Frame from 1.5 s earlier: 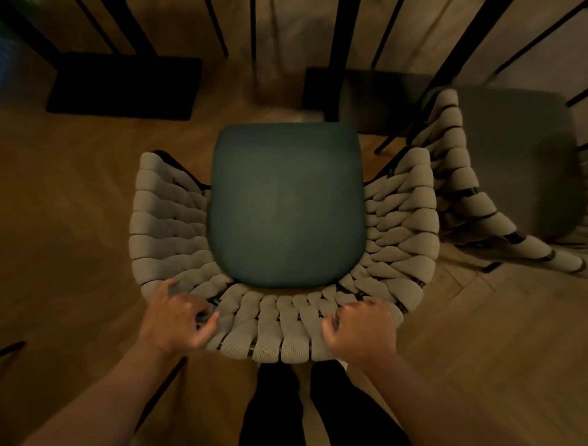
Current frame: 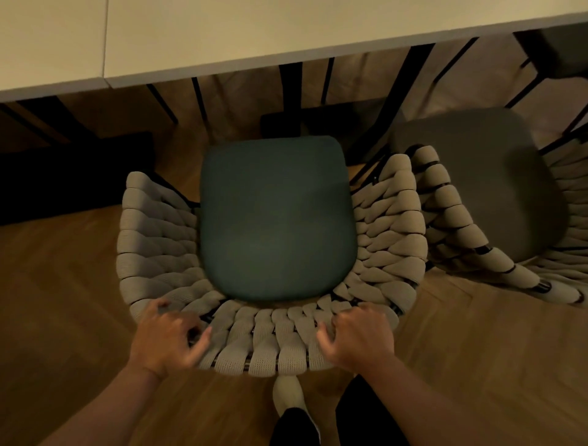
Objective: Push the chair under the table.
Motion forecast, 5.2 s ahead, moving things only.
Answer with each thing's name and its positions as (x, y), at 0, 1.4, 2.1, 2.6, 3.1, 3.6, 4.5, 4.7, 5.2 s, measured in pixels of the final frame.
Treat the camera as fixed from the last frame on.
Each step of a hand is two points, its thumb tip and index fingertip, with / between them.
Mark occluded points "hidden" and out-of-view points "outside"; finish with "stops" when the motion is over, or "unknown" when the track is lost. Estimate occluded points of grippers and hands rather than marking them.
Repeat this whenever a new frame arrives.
woven chair with green seat: (276, 237) (270, 213) (274, 221) (277, 226) stops
left hand: (210, 322)/(197, 336) (227, 290)/(205, 320) (227, 306)/(216, 323) (248, 402)/(240, 373) outside outside outside outside outside
right hand: (321, 322)/(347, 343) (312, 277)/(338, 296) (318, 292)/(338, 310) (331, 368)/(329, 354) outside/(360, 421) outside outside outside outside

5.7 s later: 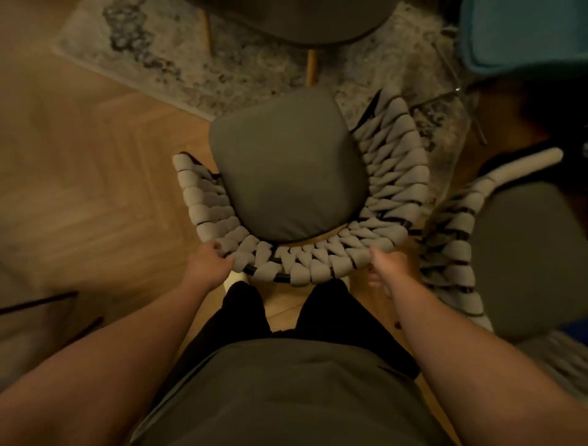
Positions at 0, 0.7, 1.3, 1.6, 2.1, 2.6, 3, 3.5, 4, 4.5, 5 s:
woven chair with gray seat: (294, 179) (294, 181) (291, 191) (277, 203) (243, 231) (224, 243) (223, 241) (228, 241) (210, 249) (199, 243) (209, 244)
left hand: (232, 255)/(220, 245) (252, 250)/(242, 258) (255, 277)/(235, 272) (261, 299)/(240, 298) (269, 332)/(249, 339) (286, 335)/(279, 334) (300, 312)/(281, 319) (300, 303)/(280, 311) (294, 281)/(283, 298) (270, 237)/(281, 259) (286, 219)/(301, 236)
right hand: (371, 249)/(374, 260) (381, 228)/(387, 231) (378, 237)/(379, 229) (373, 235)/(373, 225) (339, 221)/(336, 213) (331, 240)/(330, 236) (316, 231)/(324, 224) (318, 227)/(326, 210) (285, 203)/(292, 186) (252, 168)/(253, 152) (251, 157)/(249, 141)

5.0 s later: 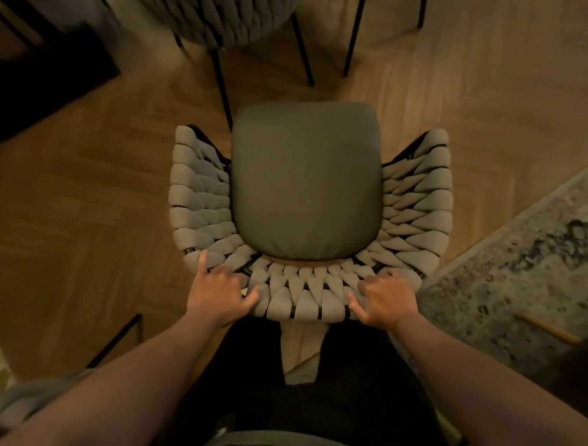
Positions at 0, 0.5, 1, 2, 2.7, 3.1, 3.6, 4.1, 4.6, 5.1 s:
woven chair with gray seat: (308, 197) (303, 225) (262, 235) (221, 223) (135, 198) (71, 166) (8, 101) outside outside outside
left hand: (258, 286)/(239, 288) (286, 319)/(270, 333) (288, 329)/(278, 347) (281, 297)/(275, 326) (199, 273)/(201, 293) (134, 245)/(139, 266) (57, 194)/(66, 217) (18, 156)/(8, 178) outside outside
right hand: (350, 291)/(371, 300) (373, 284)/(394, 282) (357, 262)/(381, 255) (312, 220)/(338, 200) (239, 189)/(262, 176) (184, 167)/(210, 157) (141, 134)/(163, 126) (106, 107)/(127, 103) (80, 76)/(99, 71) (55, 42)/(78, 37)

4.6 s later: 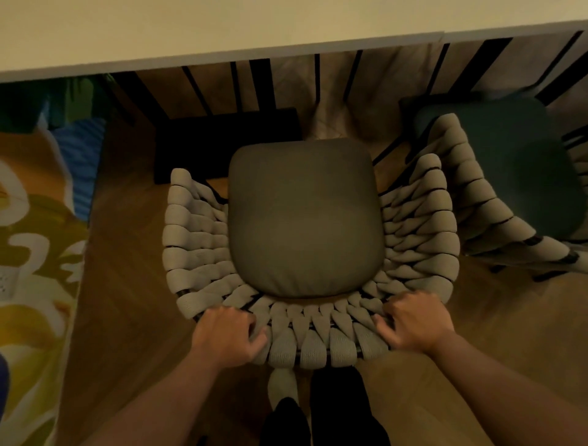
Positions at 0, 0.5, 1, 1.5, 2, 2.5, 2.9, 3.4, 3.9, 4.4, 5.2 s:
woven chair with gray seat: (308, 235) (301, 201) (295, 202) (293, 202) (271, 224) stops
left hand: (270, 326)/(242, 337) (262, 271)/(236, 285) (254, 269)/(225, 285) (248, 268)/(238, 275) (212, 414)/(215, 394) outside outside outside outside outside outside
right hand: (374, 314)/(404, 327) (362, 258)/(392, 270) (353, 260)/(383, 273) (351, 257)/(370, 277) (304, 357)/(309, 344) (276, 416)/(282, 399) outside outside outside outside outside

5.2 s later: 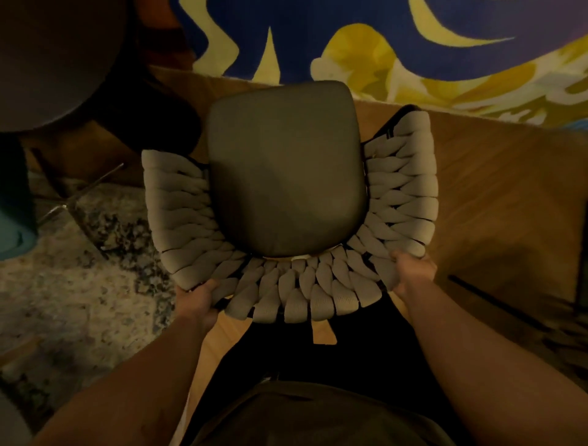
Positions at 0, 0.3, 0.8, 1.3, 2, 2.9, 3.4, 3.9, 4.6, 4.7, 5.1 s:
woven chair with gray seat: (288, 189) (326, 190) (347, 194) (374, 200) (411, 191) (417, 183) (471, 166) (531, 155) outside outside outside
left hand: (217, 279)/(198, 265) (237, 254)/(220, 236) (248, 227)/(242, 209) (267, 188)/(258, 160) (333, 119)/(336, 92) (335, 152)/(321, 142) (399, 124)/(384, 112) (469, 103)/(451, 93) (577, 89)/(566, 76) outside/(578, 76) outside
right hand: (387, 251)/(405, 249) (407, 277)/(418, 276) (406, 297)/(417, 303) (388, 313)/(399, 317) (380, 286)/(374, 304) (357, 238)/(345, 257) (406, 215)/(393, 232) (465, 203)/(450, 217) (567, 195)/(557, 208) (580, 194)/(568, 208) outside

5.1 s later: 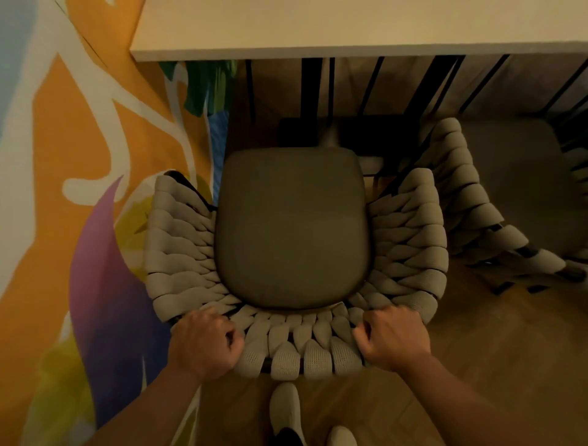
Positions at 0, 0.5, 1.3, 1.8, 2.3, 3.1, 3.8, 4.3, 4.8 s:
woven chair with gray seat: (295, 246) (293, 211) (295, 201) (288, 194) (290, 195) (292, 186) (290, 195) stops
left hand: (237, 329)/(223, 347) (239, 283)/(225, 298) (253, 279)/(245, 281) (198, 279)/(208, 280) (207, 283)/(169, 270) (208, 257)/(173, 234) (204, 268)/(169, 242) (232, 261)/(225, 255) (305, 289)/(302, 275)
right hand: (358, 322)/(380, 340) (352, 276)/(373, 293) (350, 271)/(369, 288) (371, 275)/(370, 282) (376, 274)/(402, 277) (379, 249)/(398, 243) (382, 252)/(400, 246) (379, 254)/(388, 260) (449, 268)/(442, 270)

